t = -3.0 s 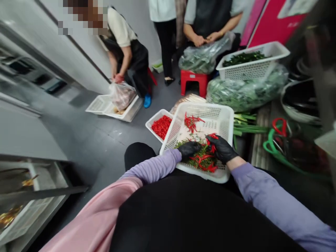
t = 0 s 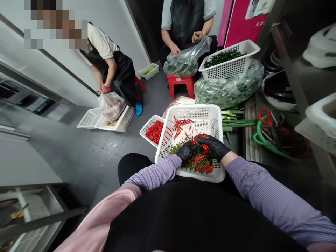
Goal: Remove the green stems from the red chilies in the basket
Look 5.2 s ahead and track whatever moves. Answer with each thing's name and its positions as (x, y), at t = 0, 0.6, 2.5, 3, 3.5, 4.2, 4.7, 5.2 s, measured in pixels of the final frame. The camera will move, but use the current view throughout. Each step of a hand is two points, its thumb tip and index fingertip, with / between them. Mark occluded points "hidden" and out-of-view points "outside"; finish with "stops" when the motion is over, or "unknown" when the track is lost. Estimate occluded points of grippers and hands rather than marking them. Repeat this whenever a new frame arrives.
bunch of red chilies: (203, 142) (202, 141) (206, 143) (211, 143) (215, 135) (211, 137) (221, 133) (206, 136)
right hand: (196, 140)/(199, 138) (196, 143)/(200, 144) (199, 140)/(202, 141) (206, 136)/(207, 137) (210, 128)/(212, 128) (202, 135)/(205, 134) (215, 125)/(219, 126) (197, 135)/(200, 134)

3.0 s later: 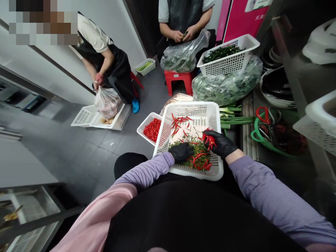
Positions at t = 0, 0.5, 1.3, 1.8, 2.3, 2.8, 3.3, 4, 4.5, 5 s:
bunch of red chilies: (209, 141) (214, 133) (209, 135) (220, 131) (204, 134) (208, 137) (206, 138) (204, 135) (202, 138) (202, 135)
left hand: (192, 154)/(193, 151) (188, 139)/(187, 137) (202, 127)/(201, 128) (199, 144)/(197, 142) unknown
right hand: (204, 134)/(205, 135) (208, 126)/(210, 126) (201, 133)/(203, 132) (213, 123)/(217, 124) (195, 133)/(198, 132) (200, 130)/(204, 130) (199, 133)/(200, 133) (197, 133)/(198, 134) (197, 135)/(198, 137) (196, 131)/(198, 134)

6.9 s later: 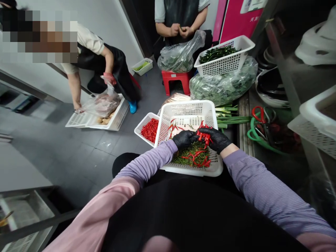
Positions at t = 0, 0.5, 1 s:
left hand: (200, 138)/(196, 143) (197, 139)/(201, 135) (195, 133)/(195, 135)

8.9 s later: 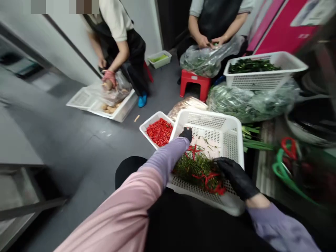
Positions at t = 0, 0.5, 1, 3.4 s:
small handful of red chilies: hidden hidden (212, 161) (228, 166)
left hand: (191, 134)/(192, 131) (194, 135)/(193, 134) (219, 162)/(214, 157) (198, 152)/(192, 147)
right hand: (219, 162)/(217, 161) (220, 160)/(217, 159) (213, 165)/(213, 158) (227, 159)/(227, 161)

